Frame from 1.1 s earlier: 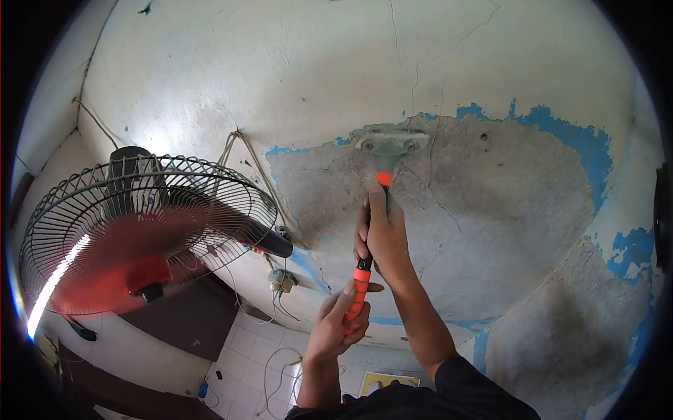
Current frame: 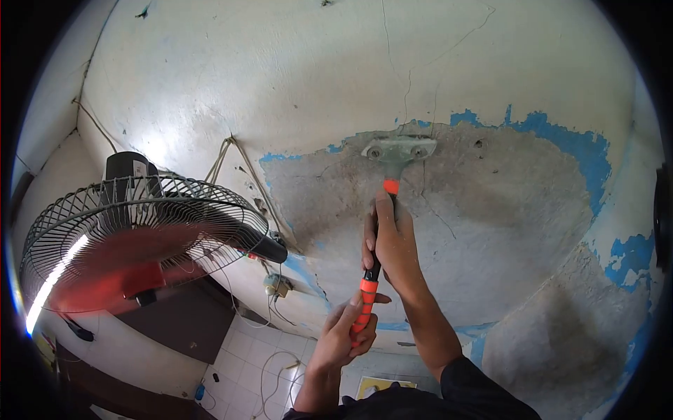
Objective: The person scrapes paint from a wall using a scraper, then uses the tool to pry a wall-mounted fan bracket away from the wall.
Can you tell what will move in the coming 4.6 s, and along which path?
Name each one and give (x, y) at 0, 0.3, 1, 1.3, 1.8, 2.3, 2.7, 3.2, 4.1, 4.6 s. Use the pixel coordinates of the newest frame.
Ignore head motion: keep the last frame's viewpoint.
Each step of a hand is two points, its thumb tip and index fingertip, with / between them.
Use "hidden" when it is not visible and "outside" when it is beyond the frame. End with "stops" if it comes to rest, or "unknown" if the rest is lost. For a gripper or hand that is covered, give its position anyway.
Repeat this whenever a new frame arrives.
paint scraper with orange and black handle: (390, 192) (395, 193) (383, 185) (370, 190) (349, 197) (342, 203) (341, 204) stops
left hand: (355, 293)/(386, 298) (359, 292)/(389, 295) (357, 291)/(388, 291) (347, 291)/(377, 290) (331, 295)/(362, 293) (319, 295)/(352, 297) (321, 294)/(352, 292) (314, 291)/(347, 291) (319, 294)/(348, 310) (317, 291)/(346, 309)
right hand: (382, 194)/(371, 220) (385, 193)/(375, 219) (373, 188)/(366, 215) (358, 189)/(357, 222) (336, 201)/(337, 233) (329, 202)/(329, 235) (328, 203)/(328, 236) (324, 201)/(323, 232) (348, 232)/(326, 253) (340, 226)/(323, 252)

